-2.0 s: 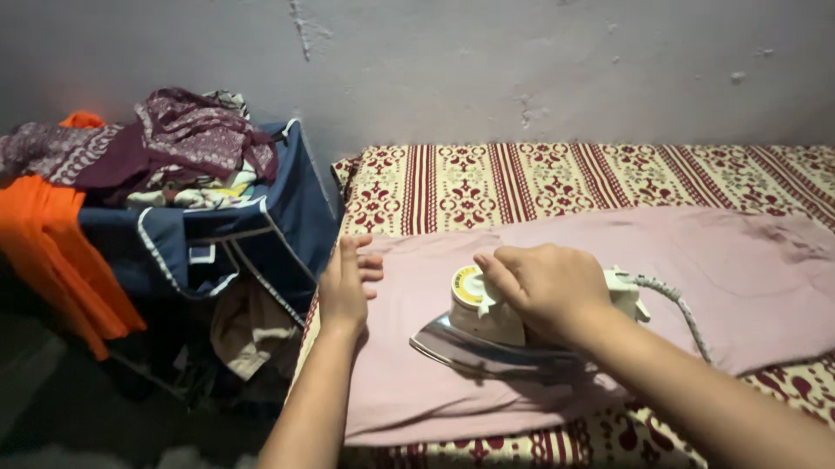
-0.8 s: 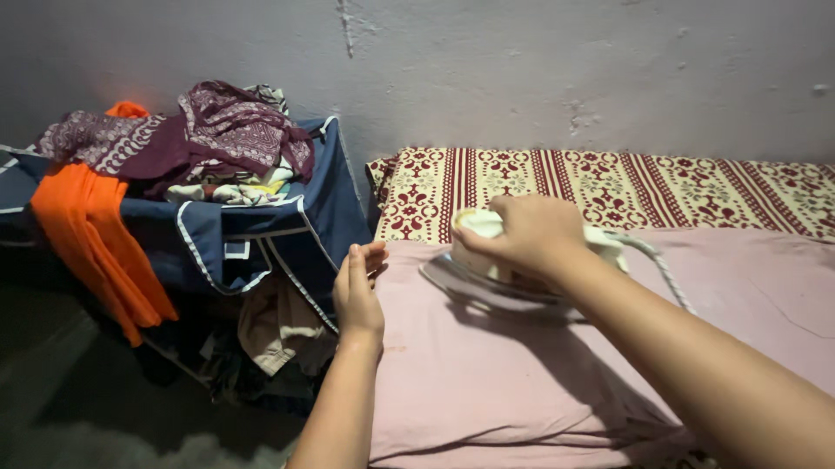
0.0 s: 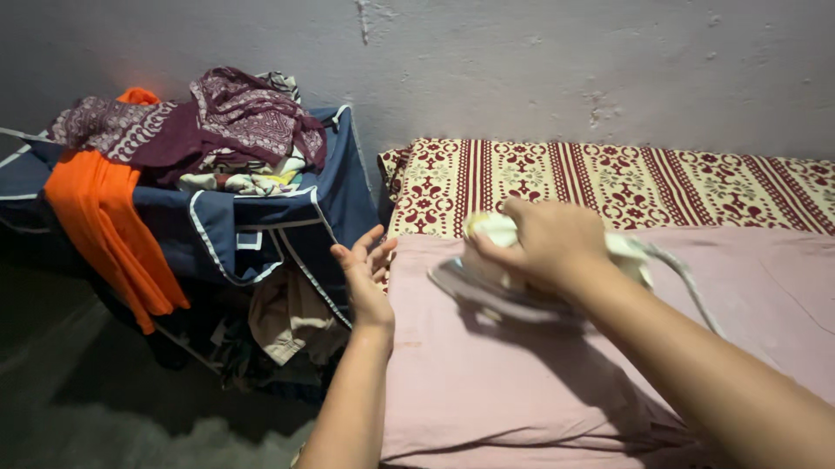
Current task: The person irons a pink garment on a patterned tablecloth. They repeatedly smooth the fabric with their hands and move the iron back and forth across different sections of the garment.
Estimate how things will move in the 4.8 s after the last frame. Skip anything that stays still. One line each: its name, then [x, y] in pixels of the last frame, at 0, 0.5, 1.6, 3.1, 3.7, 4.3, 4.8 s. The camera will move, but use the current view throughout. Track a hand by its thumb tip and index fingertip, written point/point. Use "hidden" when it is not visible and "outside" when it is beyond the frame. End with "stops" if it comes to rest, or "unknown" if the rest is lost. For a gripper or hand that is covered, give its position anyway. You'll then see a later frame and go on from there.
cream and chrome electric iron: [532, 276] [511, 355] [589, 282] [712, 360] [695, 314] [670, 277] [713, 350]
left hand: [333, 248]/[380, 226] [270, 287]/[325, 245] [438, 278]/[425, 248] [491, 287]/[473, 239] [565, 306]/[532, 260] [547, 283]/[534, 258] [544, 279]/[537, 261]
right hand: [474, 239]/[513, 225] [447, 360]/[474, 304] [532, 244]/[563, 213] [665, 345]/[680, 288] [650, 301]/[657, 253] [620, 259]/[641, 224] [676, 351]/[669, 293]

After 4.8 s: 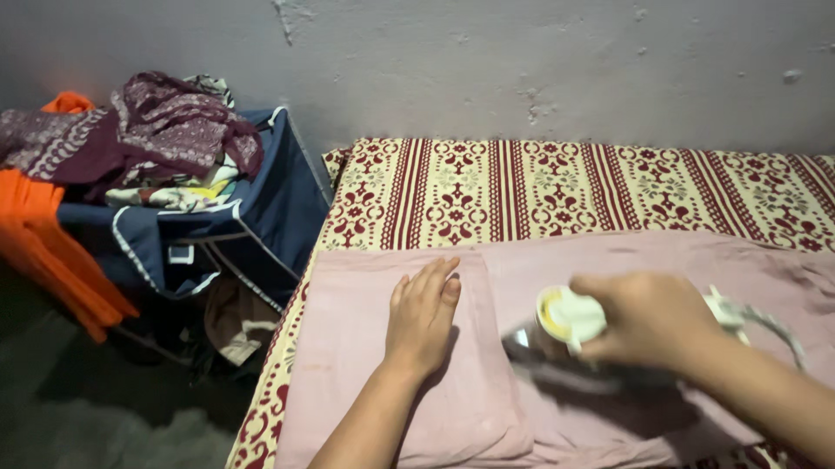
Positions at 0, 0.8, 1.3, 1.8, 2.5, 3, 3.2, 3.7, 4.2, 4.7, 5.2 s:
cream and chrome electric iron: [613, 345] [623, 306] [811, 309] outside outside outside outside outside stops
pink trousers: [548, 365] [548, 365] [548, 365] [548, 365] [548, 365] [548, 365] [548, 365] [548, 365] [548, 365] [560, 324] [564, 406]
left hand: [453, 283]/[454, 262] [468, 298]/[456, 275] [481, 314]/[466, 266] [533, 318]/[502, 265] [735, 356]/[708, 295] [724, 349]/[703, 291] [716, 333]/[707, 312] [652, 400]/[639, 348] [461, 459]/[460, 369] [390, 392]/[389, 368] [331, 296]/[326, 267]
right hand: [577, 348]/[575, 291] [566, 285]/[581, 244] [706, 254]/[765, 265] [750, 299]/[811, 241] outside outside outside outside [811, 370]/outside outside outside

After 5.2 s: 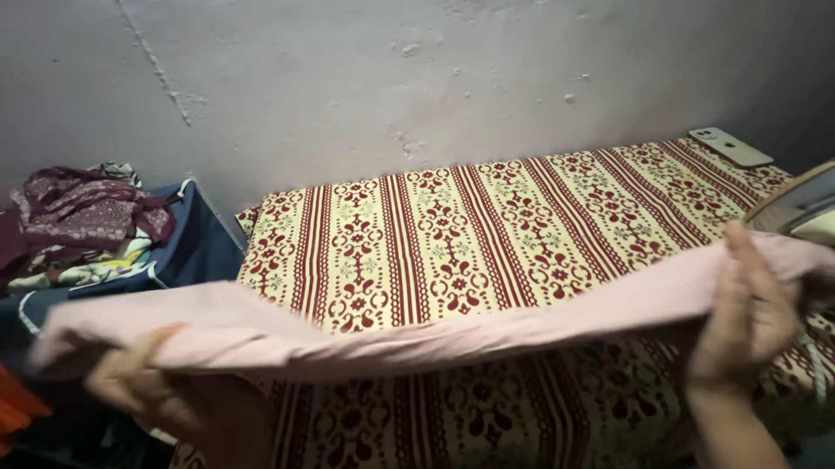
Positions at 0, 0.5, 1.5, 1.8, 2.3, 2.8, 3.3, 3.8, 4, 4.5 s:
cream and chrome electric iron: [806, 211] [806, 211] [806, 211] [806, 211] [806, 211] outside outside [649, 215] [632, 212] [612, 204]
pink trousers: [437, 341] [444, 282] [462, 286] [452, 288] stops
left hand: [238, 307]/[230, 284] [329, 219]/[300, 187] [462, 288]/[446, 255] [459, 289]/[443, 256] [478, 302]/[455, 264] [652, 359]/[641, 300] [638, 358]/[639, 310] [629, 362]/[624, 345] [635, 363]/[631, 351] [555, 273]/[548, 275]
right hand: [735, 265]/[729, 232] [568, 234]/[603, 193] [670, 287]/[676, 259] [633, 281]/[643, 244] [714, 310]/[718, 304] outside [798, 202]/outside [583, 240]/[608, 220] [568, 237]/[610, 221] [566, 226]/[604, 210]

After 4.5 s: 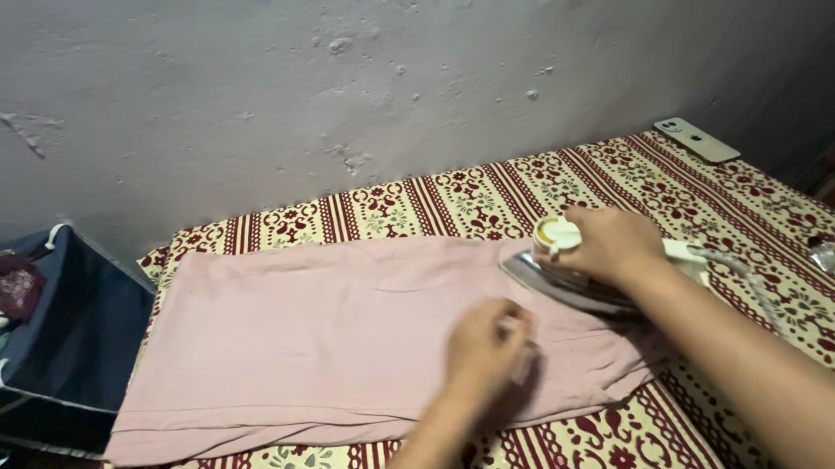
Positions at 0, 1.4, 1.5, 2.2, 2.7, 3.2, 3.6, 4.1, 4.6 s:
cream and chrome electric iron: [600, 270] [599, 292] [598, 291] [579, 289] [529, 360] [500, 349] [465, 320] [444, 391] [432, 298]
left hand: [527, 321]/[518, 320] [431, 331]/[404, 289] [427, 331]/[401, 291] [407, 317]/[398, 296] [378, 307]/[375, 287] [358, 306]/[354, 284] [321, 311]/[332, 285] [298, 316]/[319, 285] [289, 314]/[315, 285]
right hand: [534, 260]/[574, 235] [532, 263]/[576, 237] [529, 267]/[570, 236] [509, 264]/[554, 240] [464, 344]/[516, 309] [449, 344]/[481, 303] [413, 310]/[457, 274] [422, 392]/[452, 335] [393, 287]/[428, 250]

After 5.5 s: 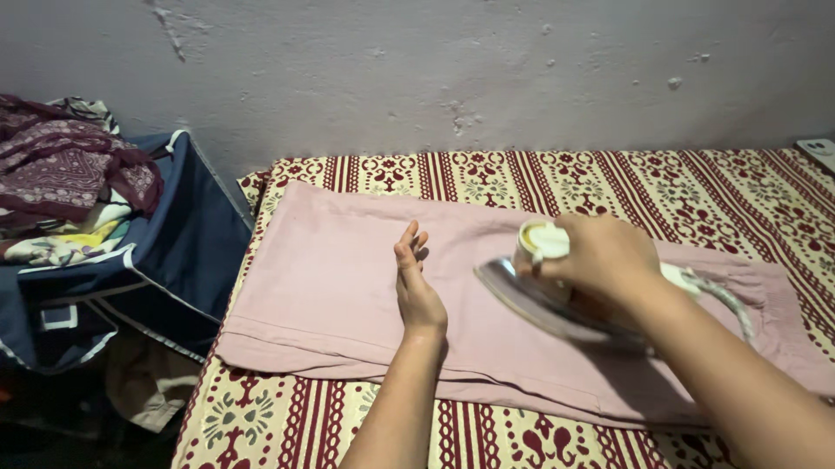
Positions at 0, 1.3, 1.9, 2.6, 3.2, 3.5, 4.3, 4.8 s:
cream and chrome electric iron: [582, 289] [564, 283] [579, 342] [632, 378] [667, 333] [685, 355] [723, 363] [723, 343]
left hand: [396, 246]/[413, 223] [395, 249]/[394, 218] [398, 248]/[397, 221] [429, 251]/[424, 231] [496, 294]/[491, 272] [501, 303]/[487, 266] [506, 306]/[487, 261] unknown
right hand: [535, 270]/[552, 227] [495, 264]/[540, 236] [507, 327]/[560, 300] [567, 364]/[608, 320] [606, 312]/[632, 281] [626, 329]/[660, 298] [646, 321]/[695, 293] [668, 319]/[700, 285]

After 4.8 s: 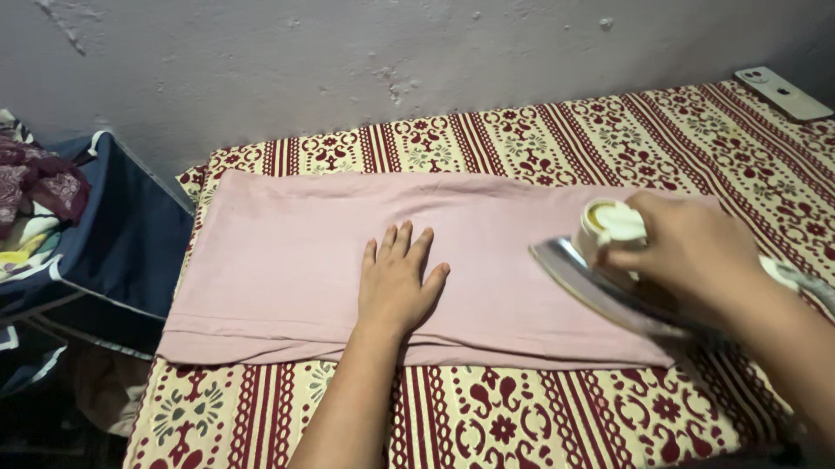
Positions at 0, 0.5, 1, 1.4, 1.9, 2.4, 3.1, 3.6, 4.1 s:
cream and chrome electric iron: [646, 274] [663, 254] [614, 333] [546, 223] [501, 316] [456, 248] [426, 242] [484, 349] [483, 348]
right hand: [594, 259]/[624, 221] [610, 211]/[660, 199] [558, 312]/[579, 251] [491, 205]/[515, 155] [444, 309]/[453, 246] [410, 238]/[414, 191] [386, 238]/[387, 186] [455, 364]/[448, 297] [440, 359]/[435, 291]

